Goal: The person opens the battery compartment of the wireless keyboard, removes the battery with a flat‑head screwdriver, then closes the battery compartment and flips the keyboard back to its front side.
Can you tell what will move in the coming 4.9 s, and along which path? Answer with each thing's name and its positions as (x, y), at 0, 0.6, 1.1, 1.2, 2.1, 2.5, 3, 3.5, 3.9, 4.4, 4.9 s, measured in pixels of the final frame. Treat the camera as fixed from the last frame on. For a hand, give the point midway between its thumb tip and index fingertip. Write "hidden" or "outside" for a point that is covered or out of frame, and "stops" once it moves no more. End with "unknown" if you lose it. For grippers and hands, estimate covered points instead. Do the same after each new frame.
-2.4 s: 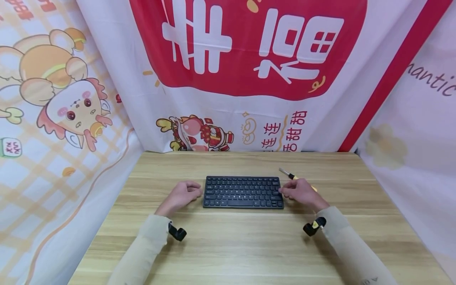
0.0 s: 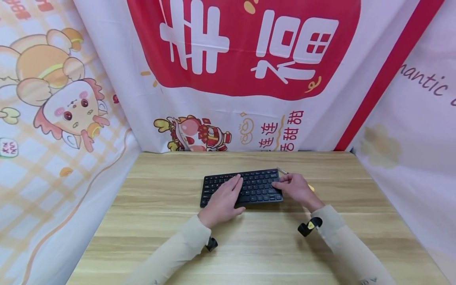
black wireless keyboard: (242, 188) (241, 187) (237, 183) (236, 182) (232, 161) (224, 156) (222, 160) (223, 161) (230, 169) (236, 181) (236, 190)
black battery cover: hidden hidden hidden hidden hidden hidden (251, 170) (257, 167) (262, 165) (265, 168) (263, 177)
left hand: (240, 193) (246, 191) (242, 187) (240, 184) (229, 158) (217, 153) (209, 155) (207, 158) (194, 159) (197, 182) (197, 196)
right hand: (272, 183) (271, 181) (270, 176) (269, 175) (263, 181) (255, 188) (246, 189) (251, 180) (262, 178) (269, 179) (267, 186)

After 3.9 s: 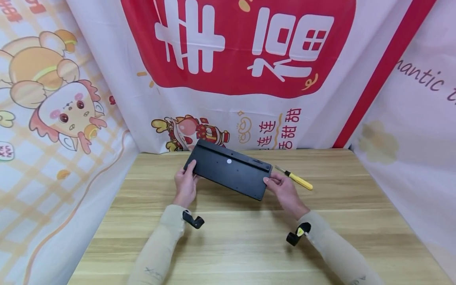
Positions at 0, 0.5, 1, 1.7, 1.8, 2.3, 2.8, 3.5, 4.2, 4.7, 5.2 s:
black wireless keyboard: (228, 169) (234, 180) (235, 189) stops
black battery cover: (261, 163) (263, 167) (261, 175) (258, 178) stops
left hand: (192, 159) (196, 182) (196, 196) (196, 200) (196, 200) (197, 201) (195, 195) (201, 179) stops
right hand: (261, 176) (268, 177) (266, 185) (264, 188) (265, 188) (264, 189) (266, 188) (258, 179) (253, 179) stops

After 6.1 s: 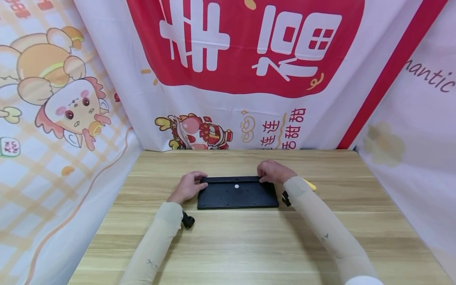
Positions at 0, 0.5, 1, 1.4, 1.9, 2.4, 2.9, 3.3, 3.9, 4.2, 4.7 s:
right hand: (257, 180) (256, 180) (256, 180) (257, 180) (257, 180) (256, 180) (257, 179) (258, 178) (260, 176) (262, 171) (261, 171)

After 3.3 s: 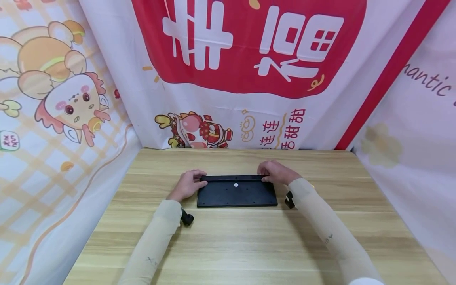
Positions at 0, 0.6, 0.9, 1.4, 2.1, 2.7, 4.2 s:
yellow-handled screwdriver: (312, 187) (312, 187) (312, 187) (312, 187) (312, 187) (312, 187) (296, 179)
right hand: (257, 177) (260, 175) (262, 170) (260, 170) (260, 170) (285, 170) (293, 179)

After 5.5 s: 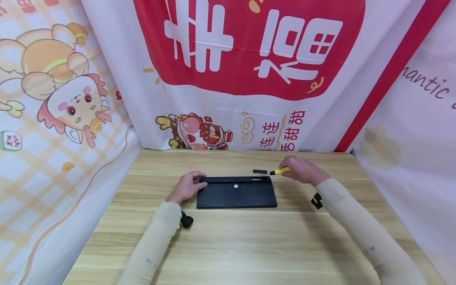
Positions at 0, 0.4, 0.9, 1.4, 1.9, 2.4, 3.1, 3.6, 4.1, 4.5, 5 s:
yellow-handled screwdriver: (281, 171) (274, 168) (271, 168) (267, 169) (269, 168) (280, 172) (281, 176) (281, 177) (280, 177) (284, 175) (290, 174)
right hand: (277, 174) (274, 171) (274, 172) (266, 168) (272, 168) (277, 172) (279, 176) (279, 177) (279, 178) (282, 177) (287, 176)

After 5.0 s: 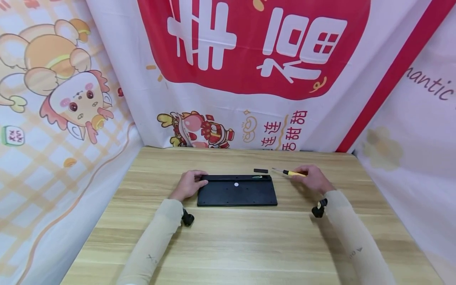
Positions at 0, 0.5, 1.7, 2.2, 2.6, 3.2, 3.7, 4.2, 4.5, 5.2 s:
right hand: (288, 175) (288, 178) (280, 172) (259, 176) (256, 178) (257, 179) (257, 179) (258, 179) (258, 178) (255, 174)

